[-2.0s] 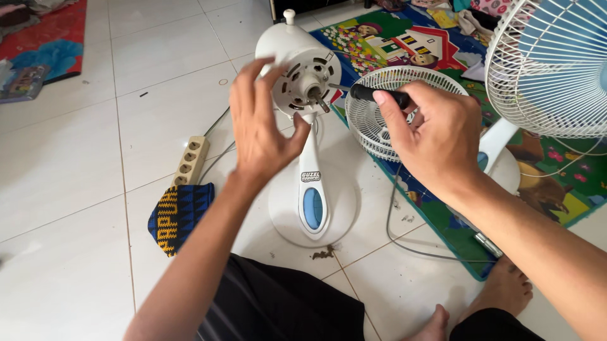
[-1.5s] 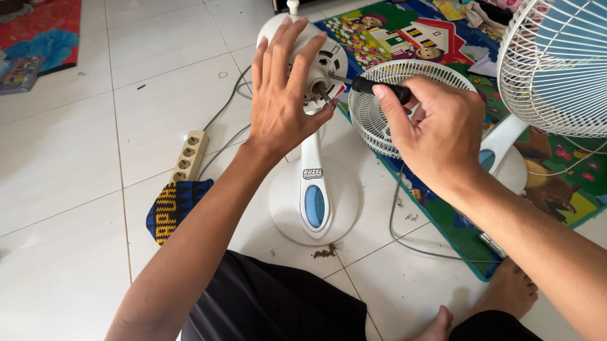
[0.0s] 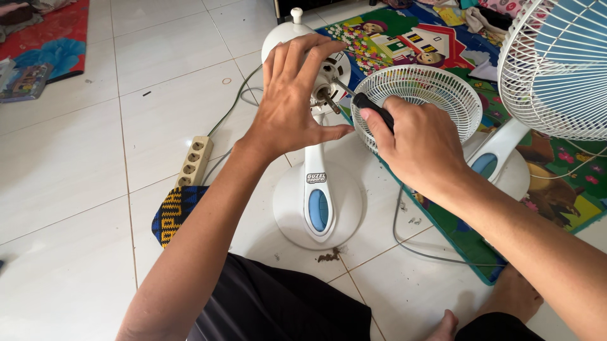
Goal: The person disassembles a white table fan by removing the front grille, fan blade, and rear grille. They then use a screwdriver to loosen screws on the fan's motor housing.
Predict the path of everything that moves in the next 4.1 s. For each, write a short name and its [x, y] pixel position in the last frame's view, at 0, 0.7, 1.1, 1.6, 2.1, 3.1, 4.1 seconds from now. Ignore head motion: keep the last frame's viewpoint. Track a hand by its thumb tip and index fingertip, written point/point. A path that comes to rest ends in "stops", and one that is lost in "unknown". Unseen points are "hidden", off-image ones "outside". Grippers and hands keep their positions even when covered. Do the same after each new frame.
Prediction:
black-handled screwdriver: [365, 103] [366, 104] [366, 99] [372, 95] [377, 92] [376, 97] [381, 94]
left hand: [345, 133]/[341, 45] [320, 116]/[345, 67] [339, 95]/[359, 88] [358, 96]/[370, 87] [359, 93]/[367, 81] [358, 88]/[373, 83] [365, 102]/[375, 88]
right hand: [363, 112]/[387, 127] [369, 116]/[395, 122] [373, 117]/[390, 103] [380, 98]/[390, 81] [385, 94]/[402, 103] [383, 112]/[402, 105] [386, 107]/[407, 108]

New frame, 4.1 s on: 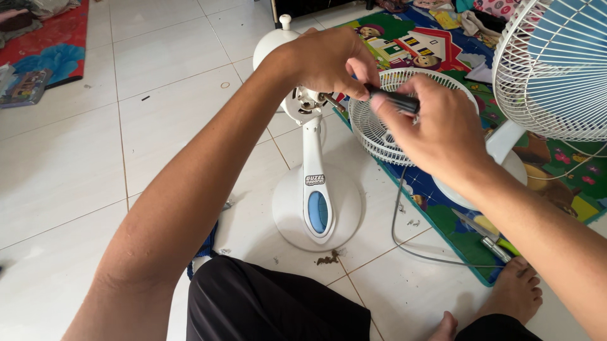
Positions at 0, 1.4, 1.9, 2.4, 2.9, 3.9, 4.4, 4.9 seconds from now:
black-handled screwdriver: [377, 94] [377, 96] [385, 104] [380, 95] stops
left hand: [362, 102]/[372, 88] [360, 97]/[372, 90] [353, 100]/[365, 92] [354, 75]/[373, 73] [354, 86]/[362, 87] [361, 100]/[368, 85] [355, 99]/[368, 89] [339, 77]/[363, 75]
right hand: [382, 106]/[403, 107] [381, 113]/[398, 102] [385, 115]/[398, 95] [386, 104]/[409, 89] [374, 103]/[397, 87] [393, 94]/[401, 123] [382, 112]/[402, 99] [392, 111]/[409, 94]

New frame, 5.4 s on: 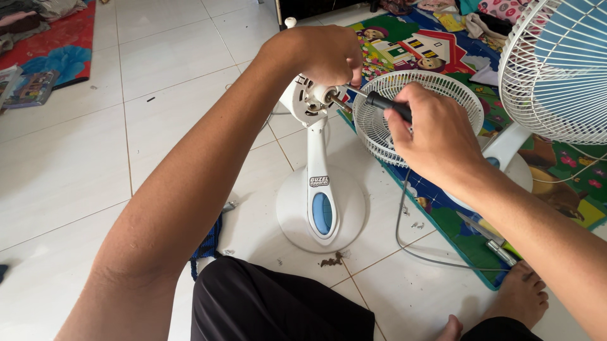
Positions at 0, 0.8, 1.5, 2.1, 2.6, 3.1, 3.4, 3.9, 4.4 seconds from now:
black-handled screwdriver: [378, 100] [377, 95] [379, 96] [378, 99] [382, 103] [382, 97] [380, 98] [389, 104] [386, 111]
left hand: [337, 77]/[357, 85] [354, 94]/[358, 86] [339, 74]/[355, 81] [339, 78]/[352, 80] [341, 82]/[350, 80] [330, 90]/[343, 88] [330, 88]/[343, 83] [328, 87]/[339, 85] [328, 87]/[337, 86]
right hand: [391, 112]/[402, 108] [397, 94]/[411, 112] [390, 101]/[403, 106] [390, 104]/[393, 104] [387, 116]/[397, 99] [387, 107]/[396, 99] [384, 110]/[395, 95] [394, 116]/[405, 103] [389, 120]/[402, 108]

